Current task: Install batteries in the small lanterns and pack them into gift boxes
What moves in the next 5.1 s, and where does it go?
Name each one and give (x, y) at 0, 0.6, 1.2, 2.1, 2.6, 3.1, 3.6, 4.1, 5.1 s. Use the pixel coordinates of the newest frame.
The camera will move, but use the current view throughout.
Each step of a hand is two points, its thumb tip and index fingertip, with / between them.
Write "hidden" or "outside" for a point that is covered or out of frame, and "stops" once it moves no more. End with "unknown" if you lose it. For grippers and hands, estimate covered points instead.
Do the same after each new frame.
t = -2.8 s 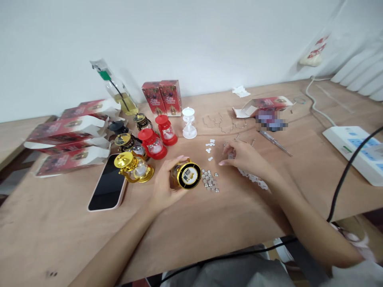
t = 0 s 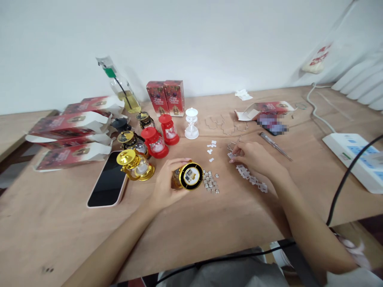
white battery cover: (232, 156) (228, 153) (228, 153) (226, 151) (196, 171) (196, 178) (196, 181) (196, 184) hidden
left hand: (194, 184)/(189, 165) (195, 184)/(190, 166) (194, 185)/(190, 165) (195, 185)/(190, 166) (194, 183)/(187, 164) (197, 186)/(190, 166) (198, 189)/(193, 169) (199, 192)/(196, 169) (195, 182)/(184, 156)
right hand: (233, 159)/(235, 158) (231, 157)/(230, 155) (239, 151)/(233, 150) (227, 150)/(222, 150) (205, 174)/(199, 172) (205, 183)/(199, 192) (203, 186)/(199, 192) (197, 187)/(200, 178) (194, 192)/(201, 172)

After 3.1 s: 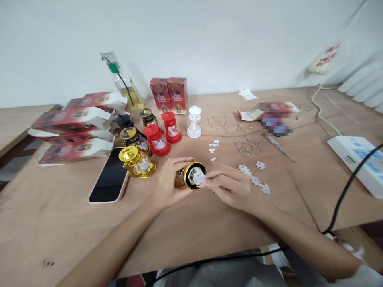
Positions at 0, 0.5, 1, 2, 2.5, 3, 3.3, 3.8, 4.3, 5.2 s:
gold mini lantern: (190, 176) (191, 179) (192, 182) (188, 171) (188, 172) (185, 171) (184, 171) (184, 171) (183, 169) (182, 166)
white battery cover: (199, 177) (198, 180) (198, 182) hidden hidden (196, 182) (196, 182) (196, 181) (193, 177) (188, 170)
small white pull tab: (216, 142) (216, 142) (216, 142) (216, 142) (216, 142) (216, 142) (216, 142) (214, 142) (211, 140) (196, 168)
left hand: (199, 185)/(193, 165) (200, 188)/(196, 168) (200, 191)/(199, 168) (196, 181)/(187, 154) (194, 179)/(188, 157) (189, 175)/(185, 161) (188, 174)/(185, 161) (187, 173)/(184, 160) (186, 171)/(181, 158) (188, 170)/(179, 153)
right hand: (208, 182)/(201, 191) (205, 185)/(202, 191) (199, 186)/(203, 177) (196, 191)/(203, 171) (195, 192)/(203, 176) (217, 147)/(221, 148) (216, 145)/(220, 142) (215, 142)/(217, 144) (213, 140)/(215, 144) (197, 169)/(201, 176)

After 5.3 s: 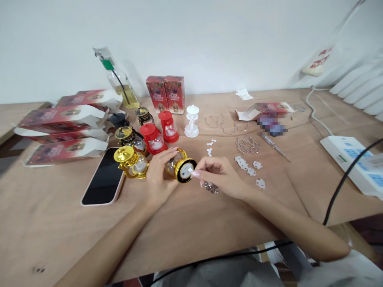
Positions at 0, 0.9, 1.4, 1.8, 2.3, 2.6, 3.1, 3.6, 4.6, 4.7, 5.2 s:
gold mini lantern: (181, 167) (183, 171) (186, 179) (187, 194) (187, 197) (186, 198) (185, 196) (185, 194) (184, 195) (184, 195) (185, 181)
white battery cover: (187, 171) (186, 171) (195, 177) (198, 191) (201, 196) (201, 197) (199, 194) (198, 191) (200, 189) (200, 190) (195, 166)
small white pull tab: (192, 171) (200, 163) (208, 174) (209, 192) (208, 194) (206, 195) (205, 193) (206, 190) (201, 195) (201, 196) hidden
left hand: (187, 171)/(179, 154) (190, 179)/(180, 162) (190, 191)/(192, 177) (187, 199)/(194, 192) (191, 204)/(194, 199) (192, 205)/(193, 199) (191, 202)/(192, 197) (189, 198)/(192, 195) (192, 197)/(192, 192) (192, 198)/(193, 192) (186, 175)/(191, 160)
right hand: (191, 172)/(197, 179) (199, 167)/(205, 171) (206, 179)/(212, 179) (204, 196)/(212, 195) (206, 199)/(212, 196) (203, 199)/(209, 197) (200, 195)/(205, 192) (200, 191)/(204, 190) (198, 194)/(204, 190) (198, 196)/(205, 190) (207, 150)/(211, 152)

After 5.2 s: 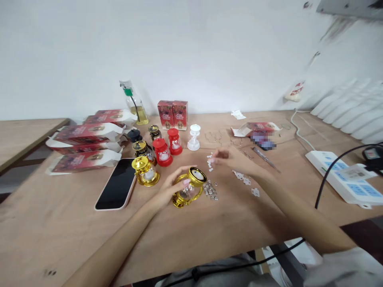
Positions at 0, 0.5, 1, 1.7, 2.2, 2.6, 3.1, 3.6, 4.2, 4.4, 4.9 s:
gold mini lantern: (189, 187) (183, 186) (182, 187) (182, 177) (181, 170) (178, 164) (185, 168) (188, 169) (190, 173) (192, 174) (193, 178)
thin wire handle: hidden (213, 138) (234, 133) (230, 134) (210, 143) (216, 134) (207, 160) (207, 159) (208, 165) stops
left hand: (190, 181)/(194, 169) (185, 177)/(185, 166) (181, 172)/(183, 171) (178, 169)/(179, 162) (173, 160)/(176, 162) (175, 168)/(171, 160) (183, 179)/(176, 162) (184, 182)/(177, 165) (187, 189)/(181, 169) (187, 193)/(181, 171) (188, 198)/(181, 173)
right hand: (207, 160)/(211, 163) (222, 145)/(225, 146) (245, 127)/(245, 130) (236, 128)/(237, 125) (208, 144)/(211, 145) (220, 134)/(220, 139) (215, 152)/(215, 161) (211, 154)/(213, 162) (203, 159)/(206, 166) (202, 160)/(204, 167) (211, 160)/(207, 166)

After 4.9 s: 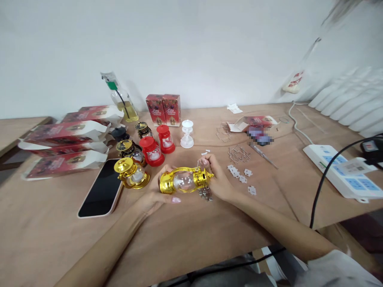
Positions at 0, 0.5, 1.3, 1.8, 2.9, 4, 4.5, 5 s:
gold mini lantern: (184, 180) (183, 177) (183, 176) (183, 176) (181, 166) (185, 158) stops
thin wire handle: (202, 164) (204, 162) (204, 160) (204, 159) (202, 150) hidden hidden hidden
red gift box: (65, 165) (65, 165) (65, 165) (65, 165) (65, 165) (65, 165) (66, 162) (93, 172)
left hand: (179, 202)/(172, 174) (181, 199)/(171, 175) (180, 193)/(174, 174) (180, 192)/(174, 173) (182, 182)/(168, 169) (82, 175)/(81, 159) (68, 169)/(58, 165) unknown
right hand: (203, 159)/(201, 166) (206, 158)/(204, 167) (208, 155)/(207, 164) (210, 161)/(208, 164) (210, 151)/(209, 155) (184, 173)/(186, 179) (191, 185)/(186, 184) (192, 201)/(184, 202)

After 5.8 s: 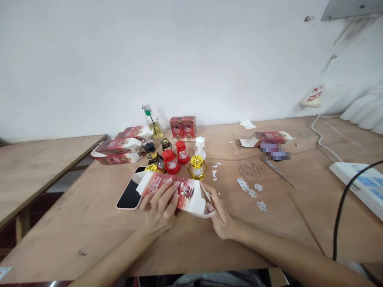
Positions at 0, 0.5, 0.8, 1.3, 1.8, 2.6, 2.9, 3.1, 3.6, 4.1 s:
red gift box: (174, 194) (183, 197) (179, 200) (176, 195) (174, 195) (197, 181) (196, 188) (195, 191) (198, 197) (214, 201)
left hand: (176, 202)/(182, 200) (191, 218)/(195, 221) (196, 219)/(204, 197) (187, 206)/(192, 178) (182, 203)/(193, 190) (202, 187)/(206, 177) (201, 195)/(206, 182) (201, 199)/(205, 185) (210, 212)/(214, 196) (218, 223)/(219, 191)
right hand: (208, 212)/(200, 184) (212, 198)/(198, 193) (208, 207)/(196, 200) (203, 200)/(205, 188) (201, 201)/(197, 185) (216, 180)/(213, 178) (211, 189)/(214, 187) (207, 194)/(210, 185) (216, 197)/(198, 182) (219, 186)/(209, 173)

